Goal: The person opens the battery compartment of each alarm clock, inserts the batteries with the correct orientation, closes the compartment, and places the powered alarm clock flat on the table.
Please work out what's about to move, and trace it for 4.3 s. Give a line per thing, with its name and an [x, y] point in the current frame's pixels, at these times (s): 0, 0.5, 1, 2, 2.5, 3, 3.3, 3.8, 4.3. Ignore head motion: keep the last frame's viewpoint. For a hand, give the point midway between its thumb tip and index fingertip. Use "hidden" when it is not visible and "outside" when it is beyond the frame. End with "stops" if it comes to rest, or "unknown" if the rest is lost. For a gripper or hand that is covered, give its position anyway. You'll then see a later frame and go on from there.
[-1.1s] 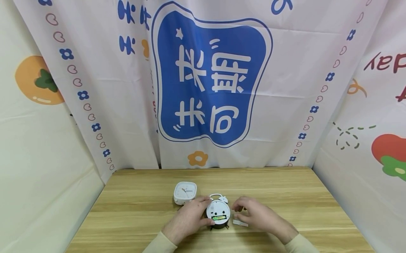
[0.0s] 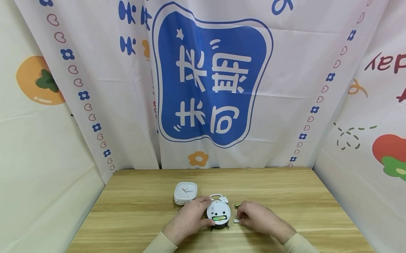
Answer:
small white battery cover: [237, 221] [237, 220] [238, 218] [232, 208] [226, 207] [221, 208] [220, 209] stops
right hand: [233, 222] [234, 220] [234, 217] [226, 209] [220, 209] stops

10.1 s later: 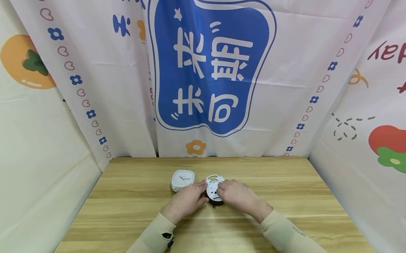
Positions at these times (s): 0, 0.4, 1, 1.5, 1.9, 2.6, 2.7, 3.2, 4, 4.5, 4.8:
black twin-bell alarm clock with white back: [215, 191] [215, 191] [219, 191] [219, 191] [219, 191] [219, 191] [219, 191] [219, 191] [221, 187] stops
small white battery cover: [217, 196] [217, 196] [223, 195] [223, 195] [223, 195] [223, 195] [223, 195] [224, 196] [225, 190] [228, 186] hidden
left hand: [202, 191] [203, 192] [202, 197] [202, 198] [203, 198] [203, 198] [203, 199] [203, 196] [202, 190] [203, 181] [202, 176]
right hand: [218, 192] [217, 191] [223, 191] [222, 192] [221, 193] [222, 192] [222, 192] [216, 185] [214, 188] [216, 182] [216, 182]

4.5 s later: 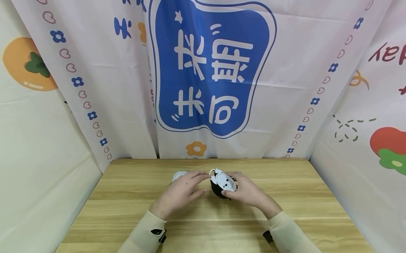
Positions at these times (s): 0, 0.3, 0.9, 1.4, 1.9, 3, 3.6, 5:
black twin-bell alarm clock with white back: [223, 185] [221, 186] [218, 193] [213, 194] [213, 191] [215, 185] [222, 178] [230, 178]
left hand: [204, 182] [203, 178] [203, 180] [202, 180] [204, 181] [201, 175] [198, 182] [194, 191]
right hand: [217, 183] [217, 184] [214, 189] [213, 188] [211, 185] [217, 177] [224, 170] [231, 168]

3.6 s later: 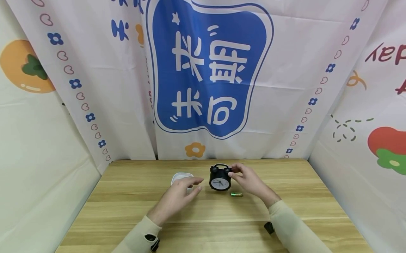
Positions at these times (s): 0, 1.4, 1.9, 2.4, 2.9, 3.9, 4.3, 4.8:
black twin-bell alarm clock with white back: [220, 179] [229, 179] stops
left hand: [197, 183] [193, 192] [192, 190] [187, 181] [183, 180] stops
right hand: [223, 171] [230, 169] [230, 169] [229, 166] [225, 170] [217, 184] [214, 188] [211, 189]

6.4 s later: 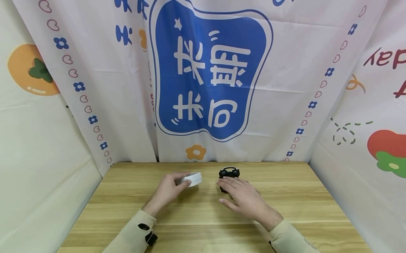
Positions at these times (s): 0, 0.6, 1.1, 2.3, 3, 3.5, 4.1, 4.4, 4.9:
white square alarm clock: [192, 180] [199, 185] [206, 190] [208, 191] [208, 191] [209, 189] [209, 180] [210, 181] [212, 185]
left hand: [185, 178] [192, 184] [197, 188] [200, 189] [199, 189] [198, 182] [194, 176] [194, 178] [196, 181]
right hand: [212, 190] [212, 186] [210, 189] [210, 190] [209, 189] [210, 181] [213, 177] stops

